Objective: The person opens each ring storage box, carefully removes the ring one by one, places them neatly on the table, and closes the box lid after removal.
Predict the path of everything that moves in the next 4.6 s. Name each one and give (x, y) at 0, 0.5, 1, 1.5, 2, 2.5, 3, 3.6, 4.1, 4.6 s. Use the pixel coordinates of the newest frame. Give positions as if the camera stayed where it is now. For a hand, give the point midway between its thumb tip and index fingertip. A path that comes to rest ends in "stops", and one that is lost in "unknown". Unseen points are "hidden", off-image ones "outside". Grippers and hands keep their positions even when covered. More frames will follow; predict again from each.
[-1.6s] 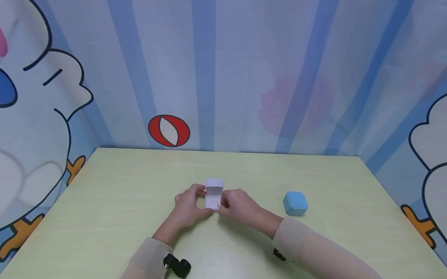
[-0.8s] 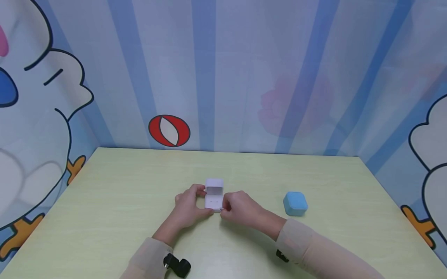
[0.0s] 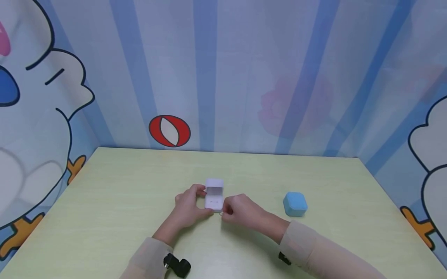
small silver ring: (221, 214) (221, 218) (222, 222) (223, 226) (225, 230) (224, 232) (224, 235) (224, 238) stops
right hand: (224, 210) (224, 212) (224, 216) (225, 220) (226, 223) (226, 225) (227, 227) (227, 229) stops

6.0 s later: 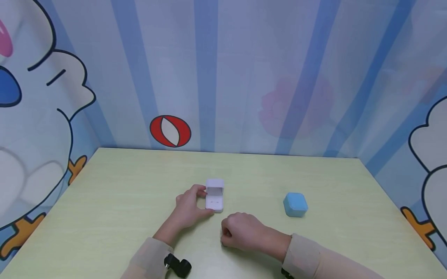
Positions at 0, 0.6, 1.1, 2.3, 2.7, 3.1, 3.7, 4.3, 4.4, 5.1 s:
right hand: (224, 231) (223, 228) (224, 224) (223, 218) (222, 215) (221, 212) (222, 208) (221, 203) (221, 202) (222, 198)

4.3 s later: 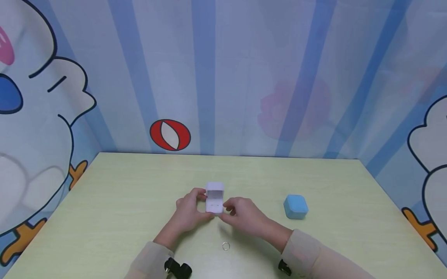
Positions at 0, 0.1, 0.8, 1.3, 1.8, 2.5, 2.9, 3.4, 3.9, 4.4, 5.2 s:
right hand: (221, 206) (220, 205) (221, 201) (222, 195) (222, 187) (220, 184) stops

